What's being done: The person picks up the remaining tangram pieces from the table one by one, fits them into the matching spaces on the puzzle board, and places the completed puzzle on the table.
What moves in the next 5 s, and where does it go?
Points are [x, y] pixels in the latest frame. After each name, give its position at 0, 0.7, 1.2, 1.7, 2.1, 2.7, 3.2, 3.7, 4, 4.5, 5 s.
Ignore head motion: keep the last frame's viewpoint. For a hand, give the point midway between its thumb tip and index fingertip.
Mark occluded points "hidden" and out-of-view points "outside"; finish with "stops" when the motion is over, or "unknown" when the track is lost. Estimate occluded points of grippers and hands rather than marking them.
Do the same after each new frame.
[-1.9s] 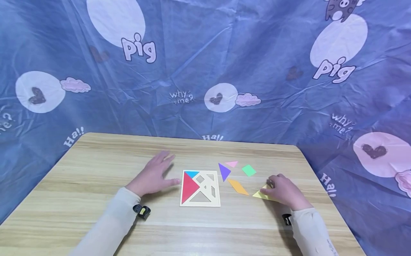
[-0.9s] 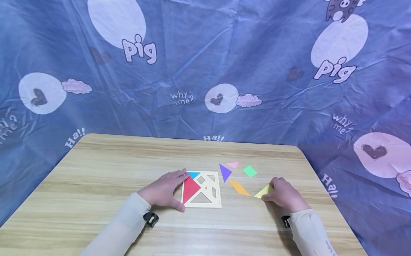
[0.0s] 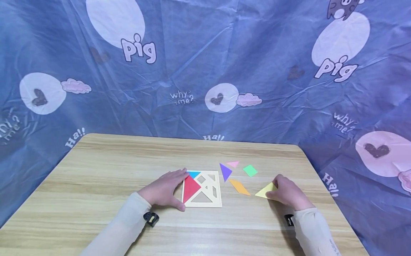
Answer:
large yellow triangle tangram piece: [266, 191] [261, 188] [255, 181] [248, 175] [242, 172] [228, 175] [221, 177] [211, 189] [209, 190] [207, 192] [205, 197]
right hand: [277, 192] [271, 185] [266, 180] [258, 173] [251, 170] [237, 173] [228, 174] [219, 184] [217, 186] [214, 188] [212, 192]

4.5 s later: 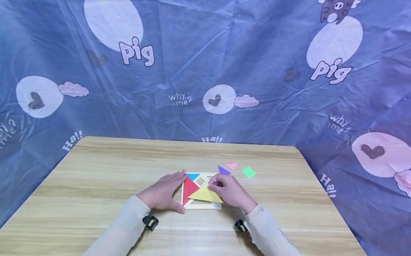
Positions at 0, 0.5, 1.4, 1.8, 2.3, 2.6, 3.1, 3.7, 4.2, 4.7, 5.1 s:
large yellow triangle tangram piece: [205, 194] [204, 199] [202, 201] [202, 202] [201, 202] [201, 203] [199, 203] [203, 202] stops
right hand: [212, 190] [211, 194] [208, 194] [207, 196] [207, 198] [208, 200] [207, 208] [220, 192] [239, 181] [241, 186] [240, 196]

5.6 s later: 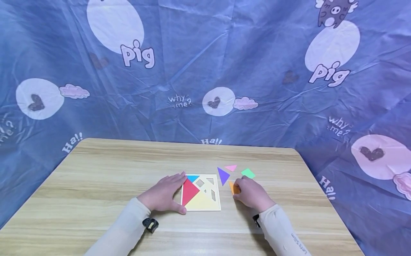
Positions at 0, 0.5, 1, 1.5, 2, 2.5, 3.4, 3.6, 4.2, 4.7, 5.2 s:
orange parallelogram tangram piece: [234, 189] [234, 189] [235, 189] [237, 192] [237, 192] [236, 191] [234, 187] [234, 187] [231, 184] [230, 182] [226, 179]
right hand: [240, 196] [240, 196] [241, 195] [243, 196] [243, 194] [243, 190] [241, 187] [241, 186] [239, 185] [239, 184] [234, 180]

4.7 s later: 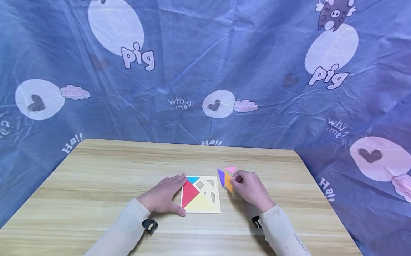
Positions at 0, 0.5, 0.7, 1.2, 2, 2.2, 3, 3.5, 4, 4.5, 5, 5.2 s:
orange parallelogram tangram piece: [228, 182] [224, 179] [222, 177] [218, 177] [217, 185] [216, 188] [213, 195] stops
right hand: [237, 184] [232, 180] [229, 177] [227, 179] [225, 186] [224, 189] [221, 195] [221, 197] [220, 199] [215, 202] [216, 203] [217, 198]

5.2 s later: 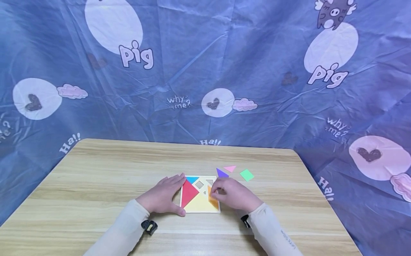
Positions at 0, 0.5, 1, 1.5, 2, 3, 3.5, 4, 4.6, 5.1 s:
right hand: [216, 197] [230, 179] [236, 177] [238, 176] [240, 176] [254, 178] [250, 183] stops

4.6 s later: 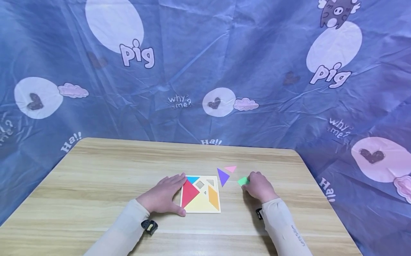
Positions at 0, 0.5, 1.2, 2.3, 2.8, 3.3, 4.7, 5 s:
green square tangram piece: [243, 181] [242, 181] [238, 186] [231, 182] [228, 173] [225, 170] [210, 185] [205, 184]
right hand: [251, 187] [250, 185] [246, 186] [239, 182] [236, 174] [235, 170] [218, 183] [214, 183]

